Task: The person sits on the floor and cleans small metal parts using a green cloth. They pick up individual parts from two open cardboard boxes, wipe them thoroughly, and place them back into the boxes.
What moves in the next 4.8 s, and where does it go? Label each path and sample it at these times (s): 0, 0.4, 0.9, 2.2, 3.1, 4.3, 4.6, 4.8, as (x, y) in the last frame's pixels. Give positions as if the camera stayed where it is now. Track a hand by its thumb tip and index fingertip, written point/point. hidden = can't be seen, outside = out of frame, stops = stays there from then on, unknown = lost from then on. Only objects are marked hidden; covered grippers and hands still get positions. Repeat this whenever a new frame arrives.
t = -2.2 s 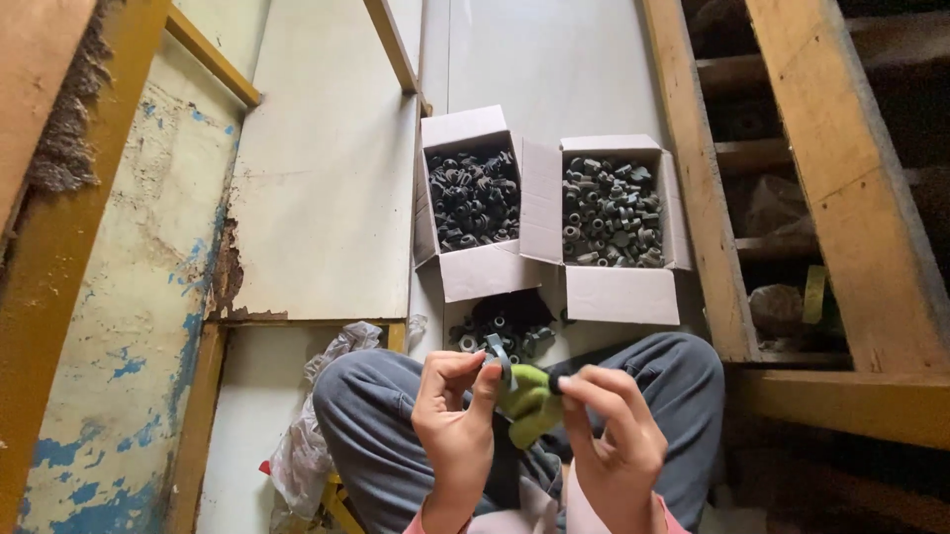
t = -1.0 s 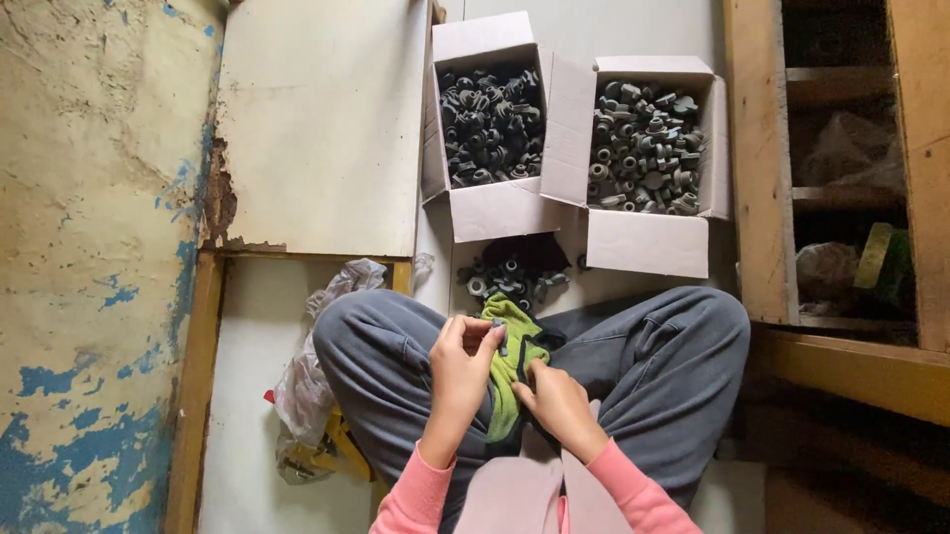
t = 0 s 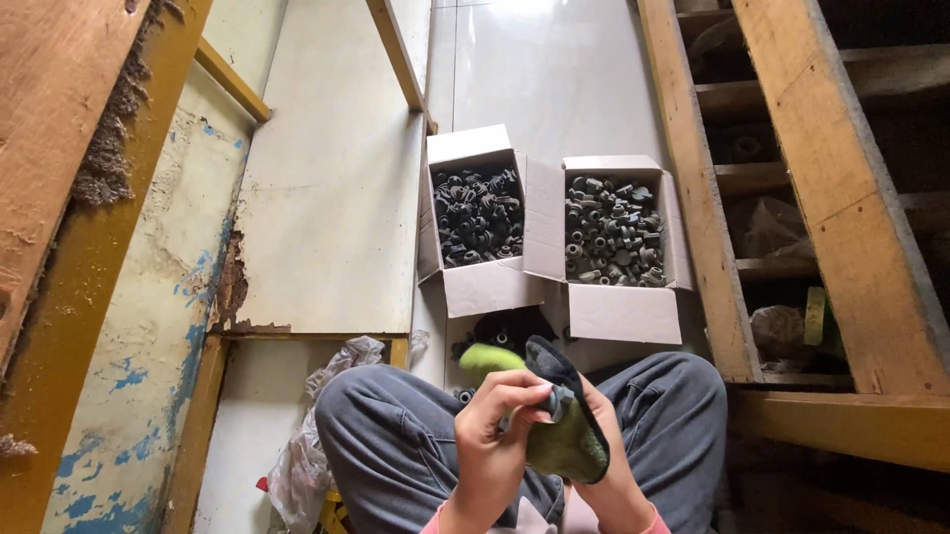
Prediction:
green and dark gray cloth: (552, 415) (559, 396) (560, 424) (565, 428) (548, 406) (549, 397) (550, 406) (560, 413)
small gray metal part: (557, 400) (558, 404) (544, 418) (560, 402) (536, 414) (534, 403) (531, 400) (519, 402)
left hand: (540, 397)/(548, 396) (527, 412)/(551, 399) (542, 424)/(538, 402) (544, 426)/(553, 394) (539, 432)/(518, 398) (525, 410)/(528, 380) (529, 412)/(520, 367) (520, 416)/(498, 398)
right hand: (538, 405)/(535, 376) (570, 420)/(565, 401) (570, 429)/(574, 416) (576, 429)/(570, 402) (555, 425)/(547, 413) (548, 433)/(558, 406) (569, 412)/(560, 406) (569, 419)/(569, 414)

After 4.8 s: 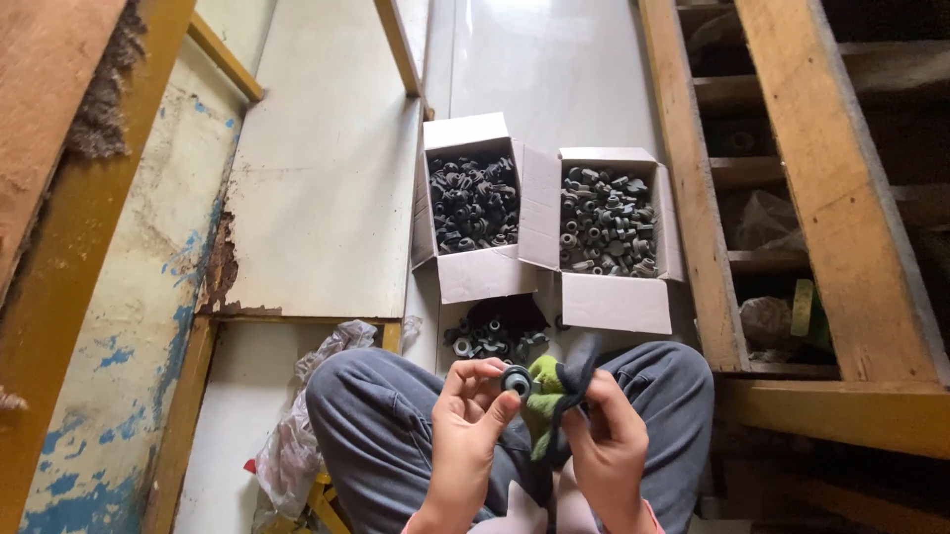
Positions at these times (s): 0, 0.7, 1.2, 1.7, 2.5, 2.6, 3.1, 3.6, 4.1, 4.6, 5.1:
green and dark gray cloth: (555, 395) (551, 385) (553, 383) (504, 392) (548, 407) (544, 405) (521, 370) (537, 384) (526, 377) (528, 388) (545, 379)
small gray metal part: (515, 383) (527, 403) (535, 392) (553, 371) (501, 381) (501, 397) (524, 394) (490, 384) (492, 384) (500, 377) (510, 373)
left hand: (516, 397)/(494, 379) (522, 413)/(527, 378) (524, 412)/(533, 378) (583, 428)/(585, 406) (490, 390)/(498, 365) (521, 401)/(526, 387) (532, 390)/(529, 391) (474, 376)/(497, 349) (479, 379)/(494, 368) (495, 393)/(499, 345) (515, 388)/(507, 346)
right hand: (564, 400)/(564, 396) (549, 414)/(575, 424) (566, 407)/(571, 385) (566, 409)/(561, 414) (562, 399)/(573, 416) (560, 399)/(572, 416) (542, 409)/(549, 379) (550, 388)/(542, 369) (512, 404)/(507, 389) (519, 395)/(521, 382) (535, 389)/(536, 374)

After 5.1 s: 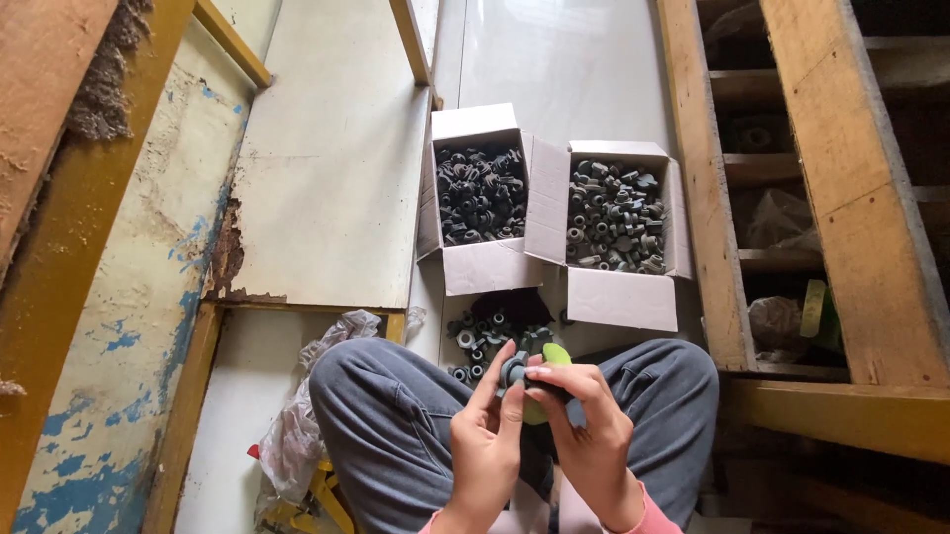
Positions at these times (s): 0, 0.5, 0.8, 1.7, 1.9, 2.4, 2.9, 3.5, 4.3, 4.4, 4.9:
green and dark gray cloth: (549, 380) (546, 376) (547, 387) (521, 409) (532, 408) (535, 427) (555, 388) (560, 415) (543, 379) (529, 364) (542, 411)
small gray metal part: (514, 372) (516, 388) (522, 395) (506, 374) (511, 379) (525, 377) (537, 391) (526, 394) (523, 392) (523, 398) (531, 400)
left hand: (518, 388)/(511, 345) (524, 402)/(523, 365) (531, 406)/(527, 370) (499, 387)/(483, 338) (513, 397)/(507, 354) (521, 391)/(518, 356) (534, 404)/(538, 376) (512, 407)/(511, 379) (520, 406)/(514, 380) (520, 418)/(513, 387) (524, 420)/(519, 393)
right hand: (539, 390)/(540, 374) (536, 406)/(541, 398) (550, 408)/(556, 402) (531, 402)/(528, 393) (536, 400)/(538, 387) (543, 392)/(539, 385) (560, 404)/(561, 396) (580, 399)/(575, 390) (561, 421)/(546, 402) (567, 416)/(555, 399) (544, 416)/(542, 385)

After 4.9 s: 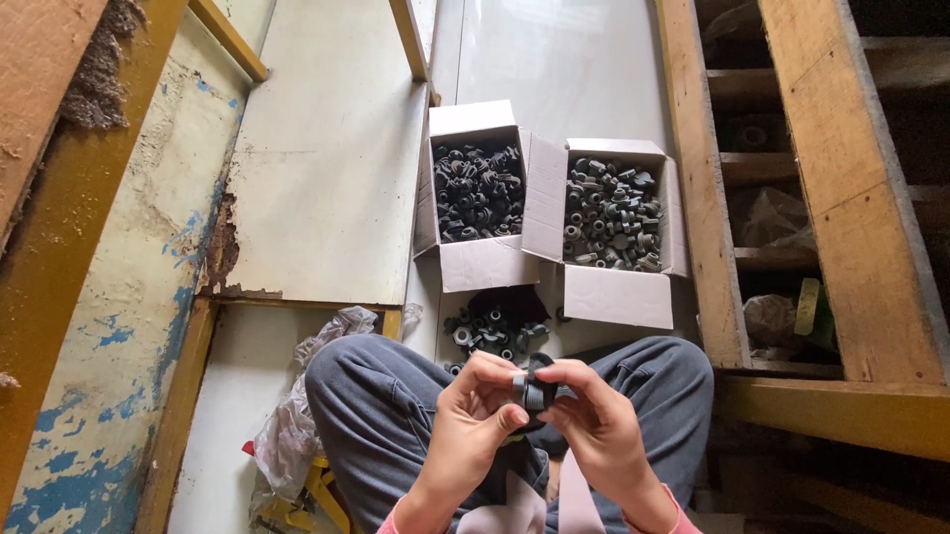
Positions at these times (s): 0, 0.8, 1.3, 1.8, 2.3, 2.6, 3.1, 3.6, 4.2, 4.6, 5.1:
green and dark gray cloth: (540, 403) (533, 379) (536, 385) (544, 388) (526, 369) (547, 390) (558, 381) (544, 388) (531, 372) (526, 398) (531, 386)
small gray metal part: (530, 392) (527, 388) (520, 383) (532, 385) (528, 389) (533, 395) (519, 383) (523, 379) (525, 383) (512, 386) (511, 368)
left hand: (524, 411)/(518, 386) (516, 396)/(514, 379) (514, 380)/(512, 366) (530, 399)/(532, 381) (535, 404)/(523, 383) (544, 407)/(537, 392) (505, 384)/(516, 364) (511, 397)/(518, 368) (516, 391)/(518, 375) (504, 395)/(509, 375) (502, 374)/(508, 360)
right hand: (542, 408)/(541, 378) (545, 410)/(566, 377) (550, 408)/(559, 383) (545, 414)/(556, 411) (547, 419)/(551, 420) (565, 397)/(574, 391) (584, 387)/(589, 383) (551, 396)/(570, 417) (539, 403)/(544, 352) (531, 395)/(533, 364) (536, 382)/(542, 367)

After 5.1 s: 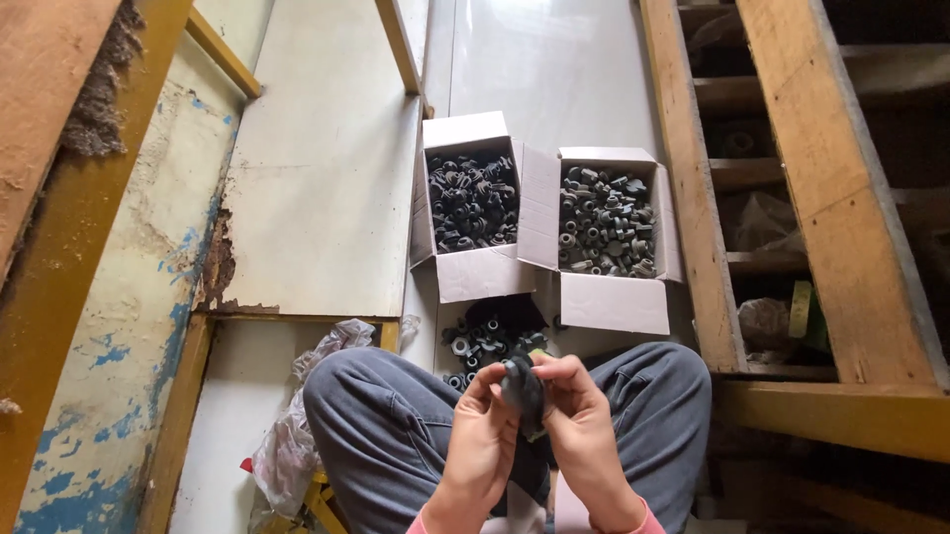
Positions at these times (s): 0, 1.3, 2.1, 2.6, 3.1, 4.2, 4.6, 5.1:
green and dark gray cloth: (527, 398) (554, 391) (596, 302) (617, 313) (563, 377) (545, 373) (559, 363) (554, 377)
small gray metal part: hidden hidden hidden (596, 257) (498, 334) (509, 357) (510, 367) (512, 372)
left hand: (498, 386)/(504, 372) (481, 358)/(484, 346) (571, 259)/(560, 239) (605, 268)/(593, 247) (509, 340)/(495, 328) (515, 367)/(507, 350) (515, 379)/(515, 360) (512, 382)/(517, 361)
right hand: (532, 393)/(537, 379) (567, 356)/(561, 348) (639, 268)/(626, 263) (624, 294)/(644, 258) (574, 349)/(565, 327) (575, 356)/(551, 342) (551, 361)/(530, 366) (556, 352)/(533, 356)

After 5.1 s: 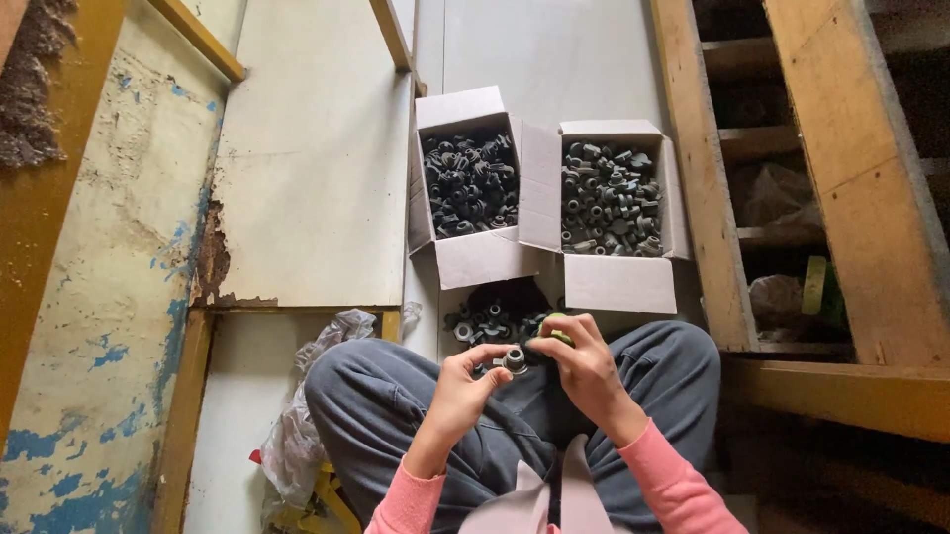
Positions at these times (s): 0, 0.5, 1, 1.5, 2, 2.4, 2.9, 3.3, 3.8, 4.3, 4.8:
green and dark gray cloth: (555, 363) (528, 381) (531, 373) (541, 380) (544, 390) (550, 380) (532, 392) (535, 390) (535, 392) (551, 372) (536, 368)
small gray metal part: (512, 359) (510, 354) (519, 346) (508, 340) (523, 362) (526, 351) (513, 357) (513, 370) (513, 371) (516, 368) (508, 362)
left hand: (513, 370)/(517, 348) (513, 366)/(505, 335) (514, 356)/(502, 342) (509, 357)/(506, 336) (523, 373)/(528, 358) (525, 365)/(532, 336) (520, 370)/(510, 348) (518, 380)/(512, 362) (517, 385)/(523, 365) (515, 375)/(514, 356) (505, 365)/(501, 356)
right hand: (556, 338)/(532, 343) (528, 362)/(521, 337) (536, 347)/(535, 340) (559, 350)/(557, 337) (538, 352)/(536, 349) (561, 338)/(555, 323) (540, 357)/(532, 343) (526, 359)/(523, 355) (529, 363)/(535, 365) (582, 333)/(572, 317) (534, 376)/(523, 355)

